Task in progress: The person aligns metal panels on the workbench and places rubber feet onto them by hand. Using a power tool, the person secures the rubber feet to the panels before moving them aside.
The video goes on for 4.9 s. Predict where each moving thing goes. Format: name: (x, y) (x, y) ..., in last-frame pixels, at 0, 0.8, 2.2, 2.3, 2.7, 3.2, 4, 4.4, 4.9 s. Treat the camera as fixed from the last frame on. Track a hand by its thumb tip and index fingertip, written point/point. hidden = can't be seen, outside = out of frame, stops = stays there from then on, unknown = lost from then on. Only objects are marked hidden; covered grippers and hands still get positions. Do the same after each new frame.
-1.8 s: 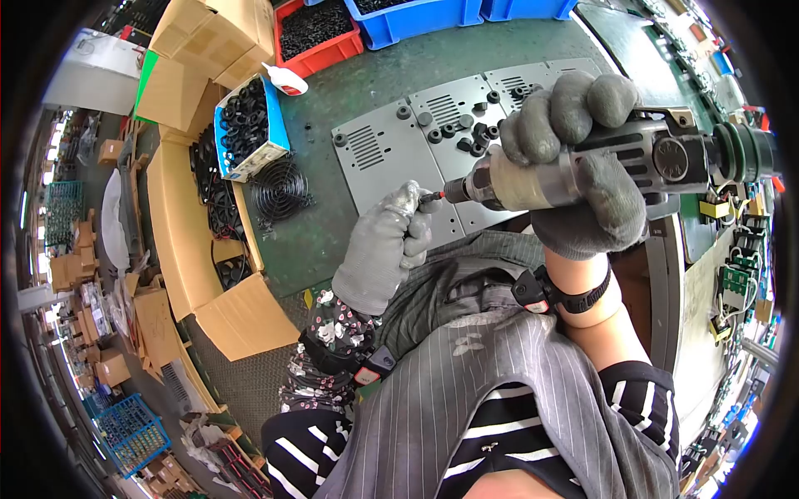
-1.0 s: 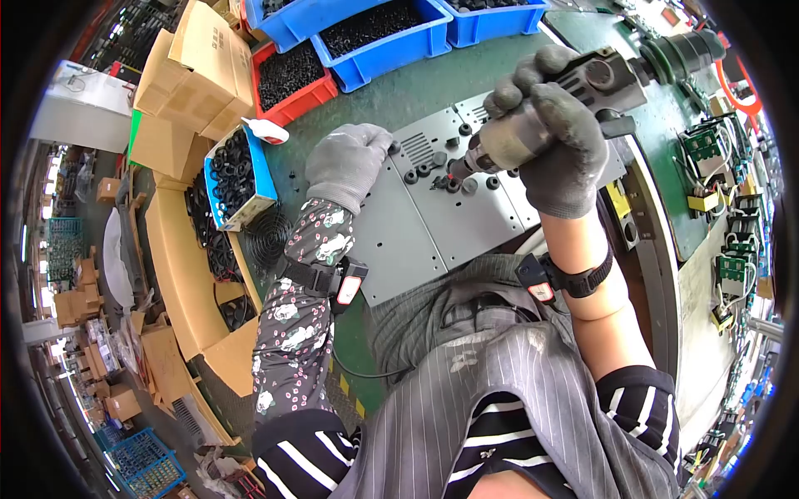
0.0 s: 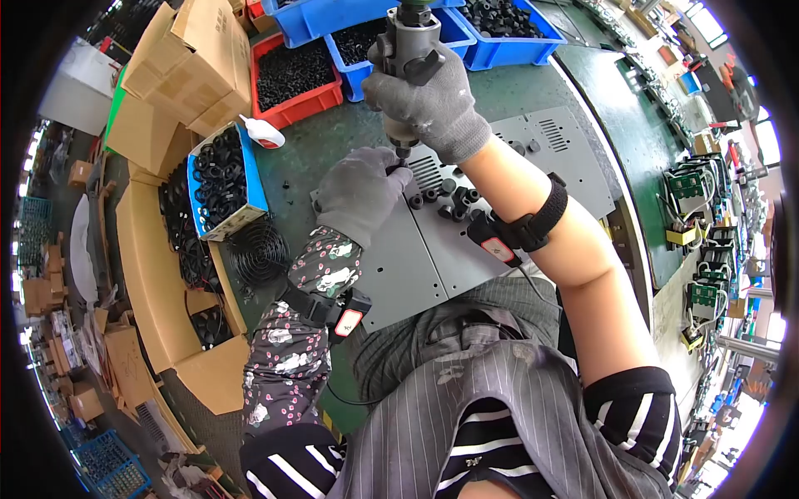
pneumatic screwdriver: (409, 69) (621, 182) (636, 252) (635, 232) (622, 143) (608, 117) (619, 143) (595, 116) (534, 74)
black rubber foot: (398, 170) hidden (436, 179) (436, 179) hidden hidden hidden hidden hidden
black rubber foot: hidden hidden (486, 180) (486, 180) hidden hidden hidden (461, 154) (463, 144)
left hand: (407, 172)/(393, 161) (386, 185)/(414, 180) (455, 228)/(464, 277) (472, 223)/(485, 267) (472, 163)/(455, 160) (473, 178)/(465, 160) (484, 185)/(477, 167) (451, 162)/(443, 146) (467, 150)/(457, 138)
right hand: (369, 89)/(377, 61) (619, 172)/(621, 112) (661, 261)/(665, 199) (670, 234)/(665, 182) (638, 126)/(628, 96) (625, 99)/(611, 70) (647, 129)/(637, 96) (607, 94)/(597, 73) (503, 60)/(514, 47)

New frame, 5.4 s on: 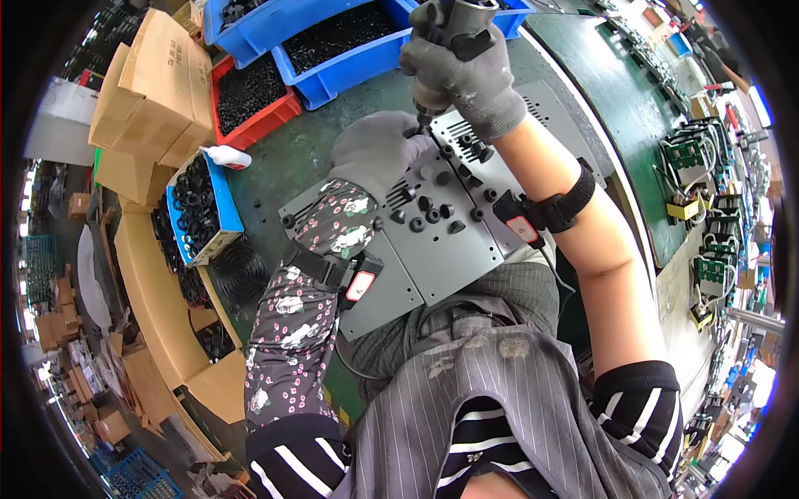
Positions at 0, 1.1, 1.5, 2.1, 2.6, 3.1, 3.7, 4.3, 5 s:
pneumatic screwdriver: (447, 50) (435, 47) (435, 35) (427, 35) (443, 46) (439, 50) (465, 48) (506, 62) (494, 69)
black rubber foot: (417, 133) (418, 135) (418, 134) (417, 135) (420, 134) (420, 134) (425, 136) (429, 144) (422, 146)
left hand: (428, 139)/(410, 135) (430, 145)/(411, 141) (432, 146)/(421, 134) (428, 146)/(411, 138) (434, 144)/(420, 136) (429, 142)/(412, 136) (432, 142)/(422, 135) (442, 150)/(435, 141) (436, 149)/(426, 144)
right hand: (402, 50)/(420, 28) (402, 72)/outside (389, 49)/(413, 2) (420, 40)/(400, 19) (394, 60)/(411, 25) (389, 64)/(399, 36) (412, 57)/(431, 25) (471, 50)/(476, 26) (448, 77)/(453, 37)

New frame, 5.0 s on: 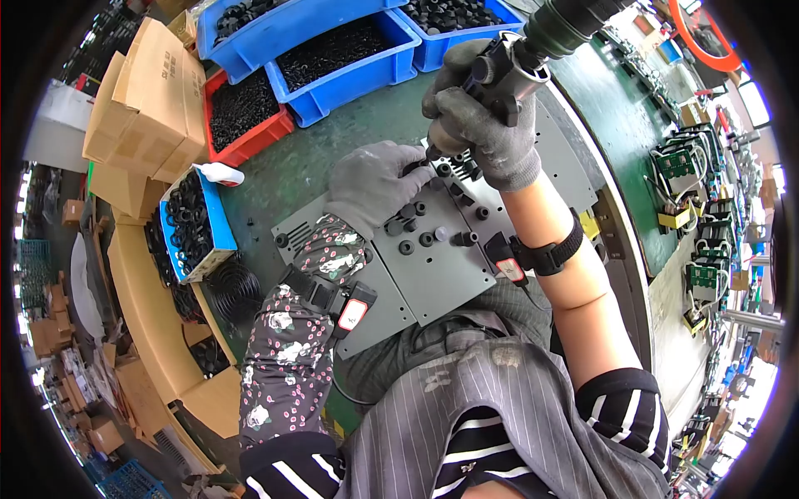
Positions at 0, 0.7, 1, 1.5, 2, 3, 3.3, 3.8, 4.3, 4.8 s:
pneumatic screwdriver: (487, 90) (459, 74) (457, 71) (436, 74) (459, 81) (560, 124) (602, 160) (496, 120) (465, 125) (493, 131)
left hand: (428, 168)/(418, 162) (432, 170)/(423, 159) (431, 170)/(424, 160) (426, 174)/(416, 167) (428, 169)/(421, 165) (421, 160)/(419, 150) (336, 123)/(356, 114) (314, 240)/(335, 222) (317, 254)/(344, 236) (338, 256)/(364, 238)
right hand: (441, 99)/(446, 58) (456, 49)/(435, 22) (514, 26)/(437, 19) (400, 87)/(390, 49) (421, 95)/(420, 51) (568, 103)/(539, 65) (606, 157)/(593, 95) (477, 104)/(489, 65) (449, 111)/(447, 69) (474, 114)/(480, 70)

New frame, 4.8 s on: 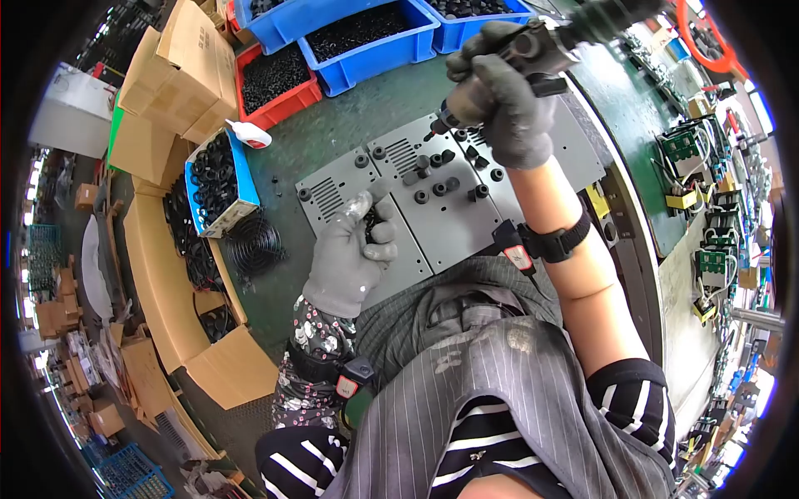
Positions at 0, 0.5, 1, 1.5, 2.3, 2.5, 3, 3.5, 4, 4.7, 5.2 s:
pneumatic screwdriver: (502, 77) (481, 76) (509, 77) (541, 121) (612, 92) (599, 87) (520, 37) (476, 31) (608, 74) (596, 138) (630, 166)
black rubber foot: (459, 133) (459, 133) (459, 133) (459, 133) (459, 133) (463, 131) (449, 119) stops
left hand: (362, 197)/(387, 184) (345, 204)/(367, 189) (350, 199)/(372, 186) (381, 190)/(400, 191) (454, 139)/(445, 129) (469, 137)/(459, 123) (455, 121)/(451, 113) (456, 120)/(449, 112) (429, 92)/(427, 90) (401, 204)/(417, 182) (435, 199)/(451, 182)
right hand: (486, 63)/(490, 31) (458, 71)/(459, 41) (509, 58)/(493, 19) (578, 117)/(551, 38) (632, 82)/(621, 52) (609, 67)/(598, 44) (500, 19)/outside (443, 33)/(447, 20) (625, 69)/(602, 27) (609, 141)/(588, 65) (660, 172)/(653, 99)

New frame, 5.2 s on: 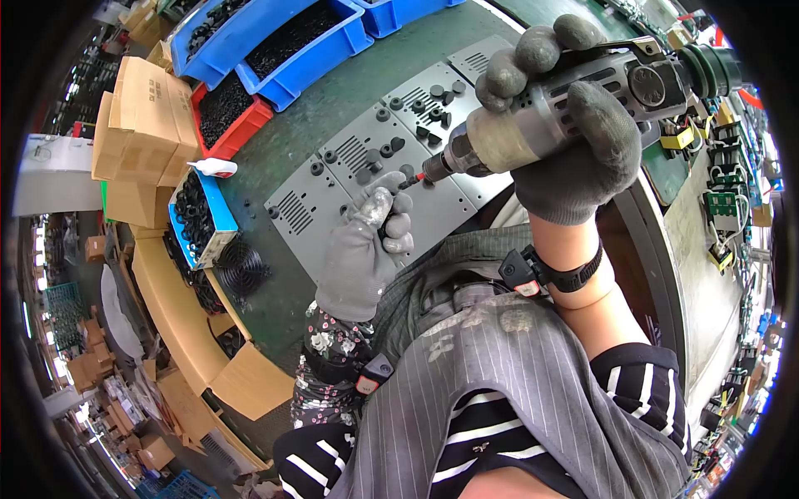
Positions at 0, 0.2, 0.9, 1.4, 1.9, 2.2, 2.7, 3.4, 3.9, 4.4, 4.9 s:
pneumatic screwdriver: (562, 115) (587, 126) (621, 114) (593, 46) outside outside outside outside (588, 39) (597, 109) (625, 144)
black rubber foot: (436, 91) (436, 91) (436, 91) (439, 82) (445, 69) stops
left hand: (376, 197)/(392, 175) (390, 190)/(416, 173) (464, 165)/(491, 163) (437, 82)/(425, 80) (439, 77)/(433, 66) (448, 73)/(447, 69) (444, 75)/(442, 72) (449, 78)/(445, 74) (360, 41)/(381, 40) (390, 183)/(410, 167) (424, 182)/(452, 173)
right hand: (609, 114)/(573, 18) (620, 127)/(595, 39) (660, 114)/(639, 62) (615, 35)/outside outside outside outside outside (594, 30)/outside (634, 114)/(605, 14) (651, 159)/(642, 69)

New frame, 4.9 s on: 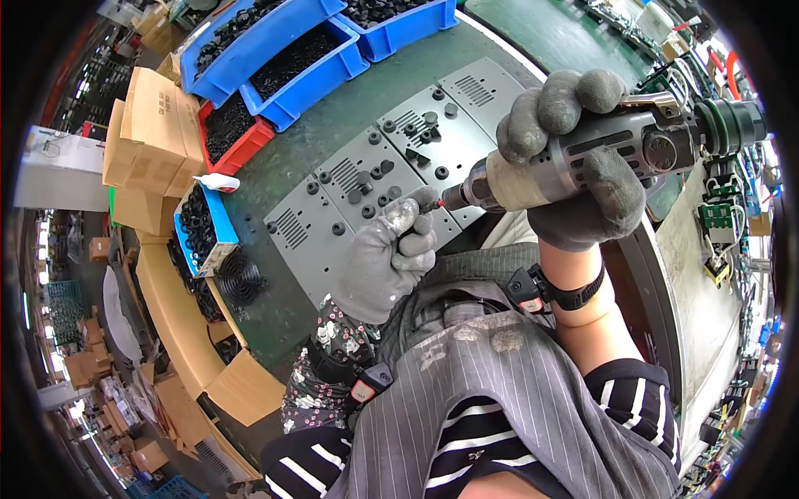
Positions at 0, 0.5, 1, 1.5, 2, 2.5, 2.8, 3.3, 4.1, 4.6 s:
pneumatic screwdriver: (577, 162) (634, 167) (609, 95) (559, 32) (521, 8) (509, 9) (480, 6) (446, 4) (610, 79) (546, 144)
black rubber foot: (451, 110) (451, 110) (448, 96) (445, 83) (450, 81) (452, 86) stops
left hand: (404, 204)/(431, 195) (463, 192)/(486, 183) (458, 108)/(452, 103) (450, 90)/(441, 82) (452, 86)/(446, 76) (453, 91)/(447, 82) (455, 88)/(446, 83) (454, 87)/(445, 83) (373, 78)/(390, 62) (357, 227)/(383, 211)
right hand: (604, 174)/(596, 84) (663, 178)/(655, 116) (624, 78)/(607, 51) (560, 13)/outside outside outside (454, 4)/outside (422, 13)/outside (616, 64)/(597, 30) (580, 141)/(547, 76)

